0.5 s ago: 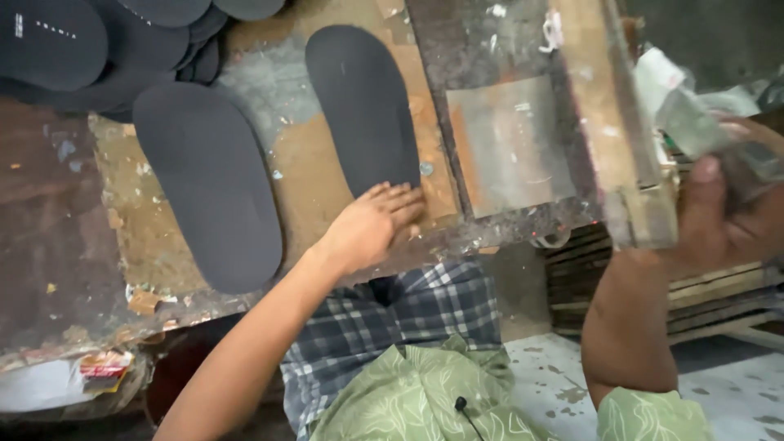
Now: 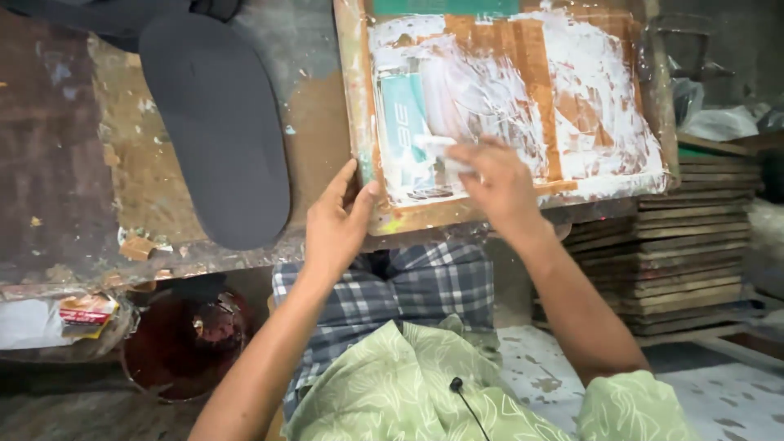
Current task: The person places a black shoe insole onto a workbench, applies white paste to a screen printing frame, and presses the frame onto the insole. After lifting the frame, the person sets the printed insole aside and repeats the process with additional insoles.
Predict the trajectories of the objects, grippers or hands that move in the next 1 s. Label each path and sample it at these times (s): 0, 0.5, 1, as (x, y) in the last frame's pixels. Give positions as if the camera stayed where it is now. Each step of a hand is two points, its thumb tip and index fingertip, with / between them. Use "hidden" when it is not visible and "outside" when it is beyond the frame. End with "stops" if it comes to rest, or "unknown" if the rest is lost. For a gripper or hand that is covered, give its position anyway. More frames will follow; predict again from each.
small paste-covered squeegee: (441, 149) (416, 120) (404, 198)
left hand: (376, 186)/(353, 162) (374, 207)/(350, 168) (370, 206)/(349, 166)
right hand: (463, 173)/(455, 152) (429, 130)/(417, 114) (429, 212)/(409, 189)

